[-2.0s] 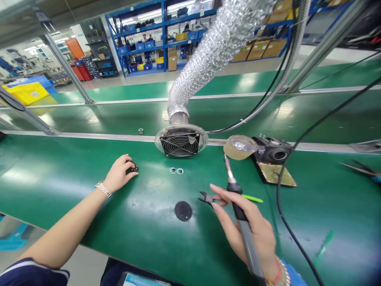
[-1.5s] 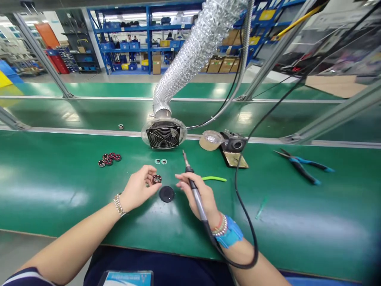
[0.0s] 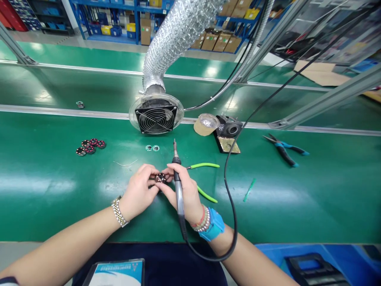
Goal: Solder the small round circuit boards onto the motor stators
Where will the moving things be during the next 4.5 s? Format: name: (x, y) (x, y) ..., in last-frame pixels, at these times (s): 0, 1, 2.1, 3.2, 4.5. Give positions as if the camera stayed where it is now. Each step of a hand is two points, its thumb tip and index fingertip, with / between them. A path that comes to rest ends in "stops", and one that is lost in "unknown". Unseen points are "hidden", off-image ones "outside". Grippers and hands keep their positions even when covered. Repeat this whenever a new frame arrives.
soldering iron: (178, 184) (167, 188) (194, 179) (182, 183) (175, 190)
small round green circuit board: (156, 148) (156, 148) (157, 147) (161, 180) (161, 182)
left hand: (157, 184)/(160, 176) (161, 190)/(157, 174) (158, 148)/(157, 145) (159, 177)/(158, 179) (154, 194)/(156, 195)
right hand: (160, 183)/(166, 167) (162, 187)/(153, 173) (182, 172)/(180, 161) (162, 187)/(169, 170) (165, 187)/(162, 176)

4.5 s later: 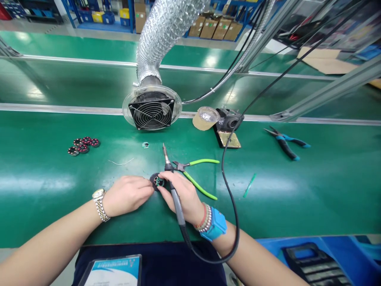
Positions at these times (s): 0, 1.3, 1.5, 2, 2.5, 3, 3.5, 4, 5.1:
soldering iron: (173, 190) (172, 181) (175, 184) (173, 185) (174, 185) (180, 191) (200, 204) (194, 203) (176, 191)
left hand: (152, 194)/(153, 195) (153, 183)/(152, 177) (153, 183)/(152, 178) (157, 179)/(155, 181) (157, 178)/(154, 180) stops
right hand: (163, 187)/(159, 176) (162, 185)/(161, 176) (167, 185)/(162, 175) (160, 186)/(159, 175) (164, 180)/(156, 175) (169, 185)/(161, 181) (185, 197)/(175, 190) (180, 197)/(169, 191) (162, 188)/(160, 175)

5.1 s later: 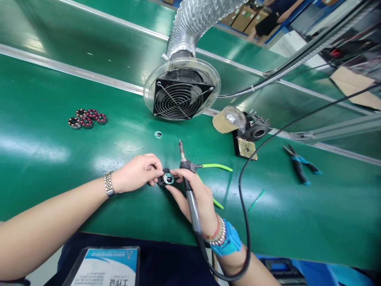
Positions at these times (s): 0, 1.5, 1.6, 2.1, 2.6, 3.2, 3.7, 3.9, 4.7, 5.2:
soldering iron: (189, 193) (190, 196) (191, 195) (189, 194) (190, 193) (190, 192) (213, 211) (222, 224) (212, 230) (218, 224)
right hand: (171, 186)/(174, 172) (175, 185)/(175, 174) (175, 185)/(175, 173) (172, 185)/(174, 172) (173, 184)/(176, 170) (173, 185)/(177, 170) (196, 200)/(199, 184) (204, 210)/(197, 198) (192, 210)/(184, 204) (202, 209)/(195, 200)

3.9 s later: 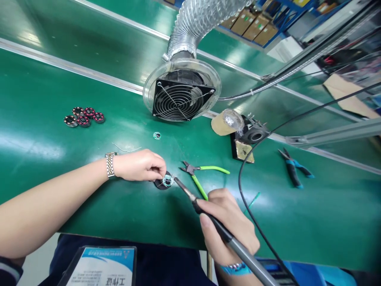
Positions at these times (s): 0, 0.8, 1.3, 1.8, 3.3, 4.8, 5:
soldering iron: (220, 229) (210, 235) (216, 229) (218, 222) (210, 230) (186, 191) (190, 197)
right hand: (202, 213)/(195, 202) (190, 214)/(182, 208) (200, 213)/(193, 204) (199, 206)/(195, 196) (191, 212)/(185, 205) (168, 187)/(169, 173) (173, 188)/(172, 178)

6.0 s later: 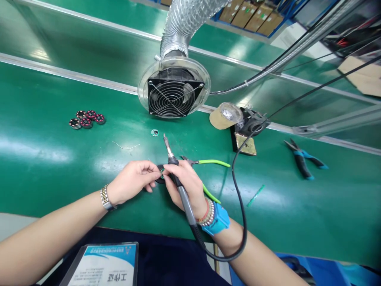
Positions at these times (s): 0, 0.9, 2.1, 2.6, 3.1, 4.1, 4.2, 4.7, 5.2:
soldering iron: (180, 185) (218, 199) hidden (177, 182) (194, 184) (186, 191) (187, 193) (182, 189) (172, 191)
motor stator with copper windings: (163, 173) (155, 166) (154, 166) (159, 172) hidden hidden hidden hidden (132, 96)
small round green circuit board: (163, 172) (156, 166) (154, 165) (160, 172) hidden hidden hidden hidden (132, 95)
left hand: (162, 174)/(160, 178) (160, 175)/(157, 179) (160, 174)/(157, 178) (159, 181)/(160, 165) (164, 175)/(164, 172) (163, 179)/(162, 171) (161, 175)/(161, 172) (167, 176)/(163, 174) (166, 181)/(163, 168)
right hand: (168, 177)/(162, 169) (194, 189)/(187, 185) unknown

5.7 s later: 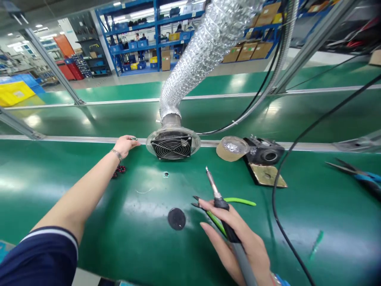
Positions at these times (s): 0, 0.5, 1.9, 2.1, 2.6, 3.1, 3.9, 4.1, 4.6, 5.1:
soldering iron: (230, 230) (235, 221) (204, 242) (209, 241) (196, 239) (198, 232) (190, 230) (190, 228) stops
motor stator with copper windings: (134, 139) (139, 130) (96, 154) stops
small round green circuit board: (134, 138) (140, 129) (97, 154) stops
motor stator with red windings: (123, 169) (123, 169) (178, 216) (183, 214) (180, 215) (182, 217) (180, 218) (180, 218) (177, 213) (177, 213)
left hand: (140, 141)/(138, 139) (141, 133)/(136, 129) (177, 233)/(178, 192) (181, 226)/(179, 208) (181, 215)/(175, 215) (167, 201)/(164, 203) (170, 225)/(175, 209) (172, 226)/(174, 210) (172, 226)/(172, 209) (174, 213)/(171, 218)
right hand: (207, 224)/(207, 207) (213, 223)/(214, 206) (181, 236)/(183, 220) (186, 230)/(188, 215) (182, 228)/(179, 212) (183, 228)/(182, 211) (179, 228)/(174, 215) (179, 226)/(174, 215) (178, 224)/(173, 212) (177, 224)/(175, 212)

